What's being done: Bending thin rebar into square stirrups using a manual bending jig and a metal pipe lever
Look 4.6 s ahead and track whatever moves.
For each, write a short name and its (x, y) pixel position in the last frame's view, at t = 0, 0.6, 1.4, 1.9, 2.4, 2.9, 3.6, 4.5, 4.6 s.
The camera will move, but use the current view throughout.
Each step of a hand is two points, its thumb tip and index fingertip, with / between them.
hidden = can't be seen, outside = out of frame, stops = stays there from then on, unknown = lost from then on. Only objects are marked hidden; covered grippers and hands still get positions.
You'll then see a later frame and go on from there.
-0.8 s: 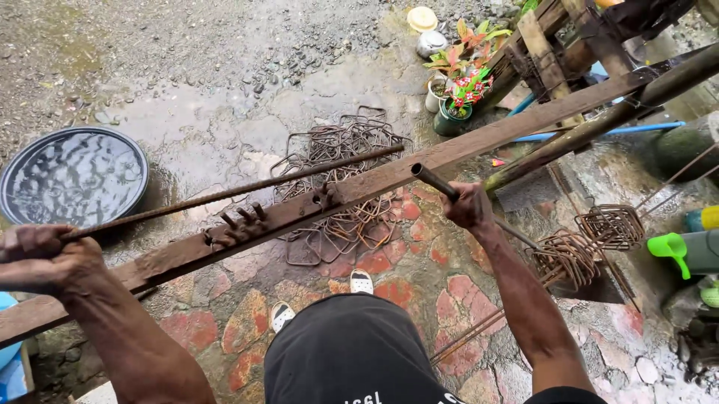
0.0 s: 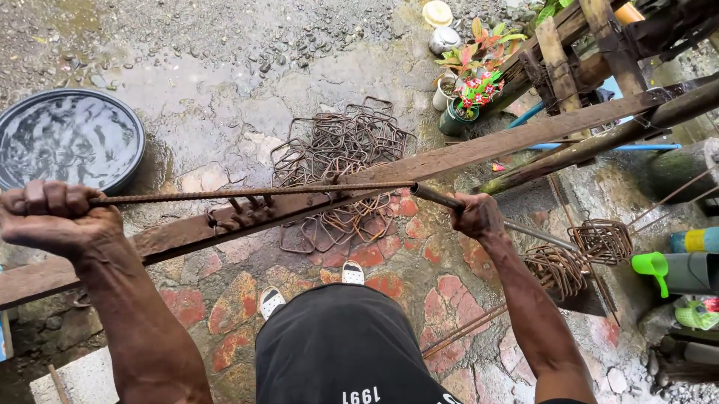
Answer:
thin rusty rebar rod: (213, 194) (123, 216) (215, 253) (279, 223) (305, 193) (297, 185) (284, 193) (291, 191) (291, 191)
metal pipe lever: (494, 220) (475, 215) (438, 198) (435, 171) (442, 163) (453, 158) (448, 152) stops
left hand: (7, 193)/(27, 213) (72, 210)/(118, 212) (100, 291)/(109, 296) (240, 246)/(269, 244) (294, 214)/(308, 217) (279, 205)/(296, 207) (270, 212)/(288, 215) stops
right hand: (450, 199)/(465, 214) (429, 229)/(431, 220) (411, 208)/(420, 208) (420, 186)/(427, 181) (409, 176)/(420, 173) (403, 176)/(403, 164) (398, 172)/(395, 159) stops

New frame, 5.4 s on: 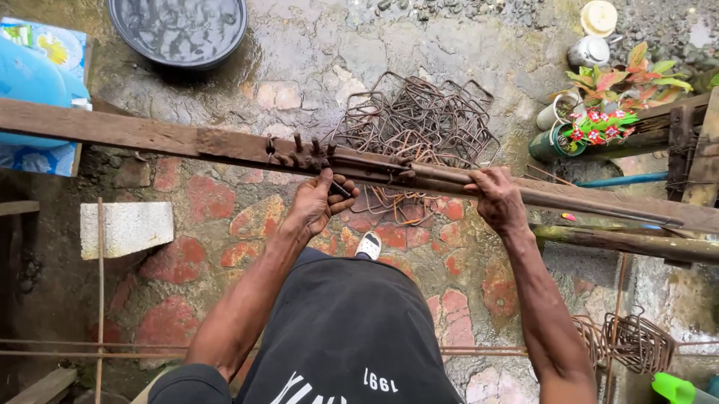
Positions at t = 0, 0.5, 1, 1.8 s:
left hand: (328, 167)/(342, 178) (340, 186)/(347, 185) (340, 187)/(348, 187) (247, 189)/(251, 199)

